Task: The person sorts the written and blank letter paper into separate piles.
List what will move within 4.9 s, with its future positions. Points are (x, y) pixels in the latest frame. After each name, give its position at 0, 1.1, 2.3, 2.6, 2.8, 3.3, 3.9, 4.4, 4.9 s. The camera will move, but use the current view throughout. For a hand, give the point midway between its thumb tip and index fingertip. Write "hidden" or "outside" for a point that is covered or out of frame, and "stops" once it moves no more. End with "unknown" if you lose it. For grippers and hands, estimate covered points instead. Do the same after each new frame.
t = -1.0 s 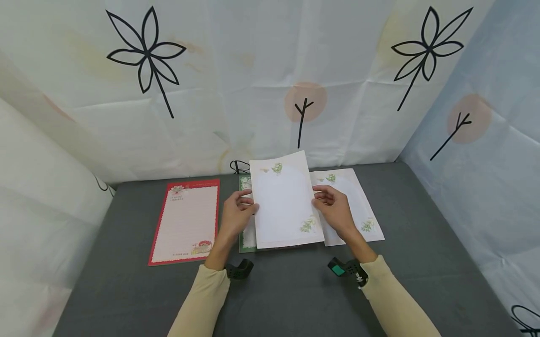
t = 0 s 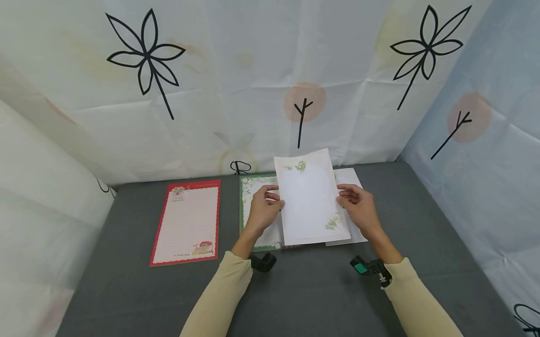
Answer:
white letter paper with green floral corners: (310, 198) (333, 196) (343, 202) stops
left hand: (280, 195) (303, 193) (315, 197) (315, 199) (313, 201) (314, 202) (310, 199) (297, 195) (284, 193)
right hand: (337, 193) (360, 193) (369, 195) (369, 196) (369, 198) (369, 199) (362, 196) (348, 194) (332, 195)

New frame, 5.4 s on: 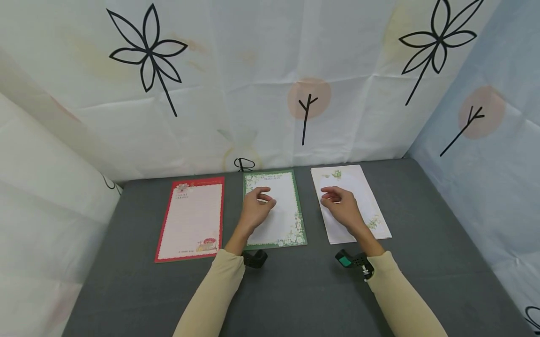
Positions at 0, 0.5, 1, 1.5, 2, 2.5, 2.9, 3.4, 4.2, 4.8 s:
left hand: (272, 195) (255, 198) (246, 200) (245, 203) (244, 206) (244, 207) (245, 207) (245, 207) (245, 205) (241, 202)
right hand: (322, 196) (310, 197) (303, 200) (300, 201) (299, 203) (296, 203) (295, 204) (296, 204) (296, 200) (295, 196)

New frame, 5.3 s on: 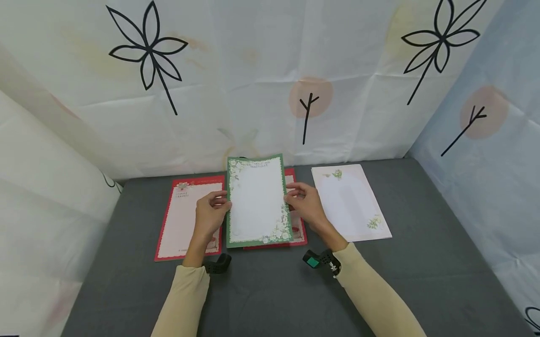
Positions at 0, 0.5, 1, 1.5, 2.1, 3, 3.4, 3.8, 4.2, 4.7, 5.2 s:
green-bordered letter paper: (257, 200) (238, 201) (222, 203) (209, 207) (196, 212) (192, 216) stops
left hand: (227, 198) (207, 199) (191, 200) (178, 204) (166, 210) (161, 216) (162, 216) (162, 216) (167, 209) (190, 204) (213, 201)
right hand: (285, 192) (264, 193) (249, 196) (235, 201) (221, 209) (217, 213) (217, 212) (217, 211) (219, 208) (233, 200) (251, 195)

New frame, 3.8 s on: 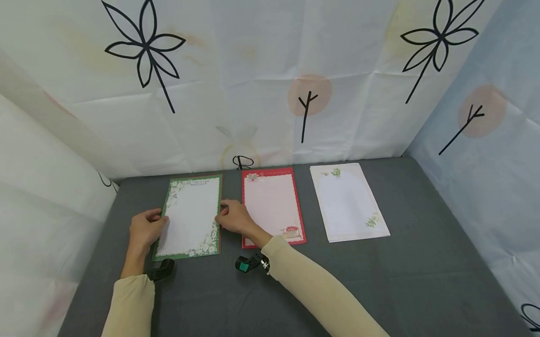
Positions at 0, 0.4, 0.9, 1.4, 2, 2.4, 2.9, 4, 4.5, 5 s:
left hand: (159, 215) (165, 209) (188, 203) (211, 200) (233, 201) (242, 203) (245, 204) (244, 205) (243, 203) (247, 198)
right hand: (216, 210) (218, 207) (232, 199) (250, 194) (273, 192) (289, 193) (296, 199) (294, 198) (294, 197) (301, 192)

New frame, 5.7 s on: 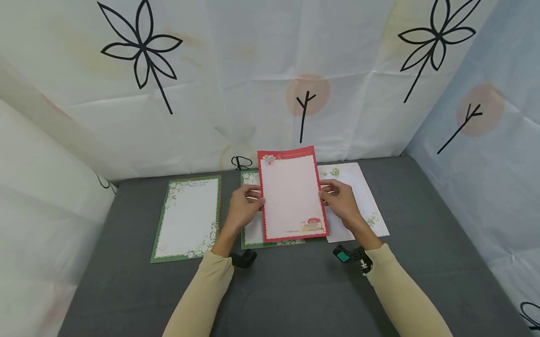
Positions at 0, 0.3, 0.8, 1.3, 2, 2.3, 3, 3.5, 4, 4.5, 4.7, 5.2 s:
red-bordered pink letter paper: (291, 195) (300, 194) (316, 193) (330, 192) (344, 195) (347, 197) stops
left hand: (262, 195) (271, 194) (287, 193) (302, 194) (315, 197) (317, 197) (318, 199) (317, 200) (318, 200) (310, 196) (304, 195) (287, 193)
right hand: (319, 187) (328, 186) (344, 187) (360, 186) (372, 188) (375, 188) (373, 190) (374, 192) (373, 191) (364, 190) (357, 190) (339, 187)

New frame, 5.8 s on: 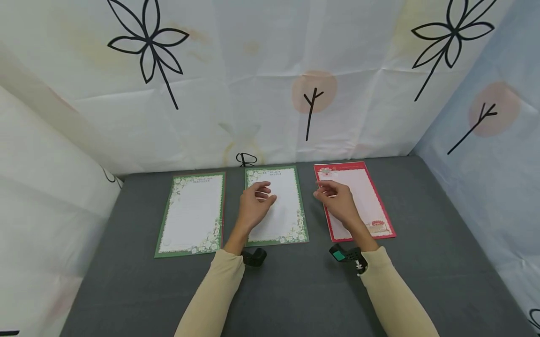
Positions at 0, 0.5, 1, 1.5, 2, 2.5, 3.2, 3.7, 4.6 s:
green-bordered letter paper: (274, 204) (274, 204) (274, 204) (274, 205) (274, 204) (274, 204) (275, 202) (273, 197) (255, 193)
left hand: (272, 190) (255, 193) (248, 198) (247, 200) (247, 202) (248, 202) (249, 198) (244, 195) (225, 192)
right hand: (315, 189) (300, 192) (299, 195) (300, 198) (299, 199) (298, 199) (297, 197) (300, 194) (283, 189)

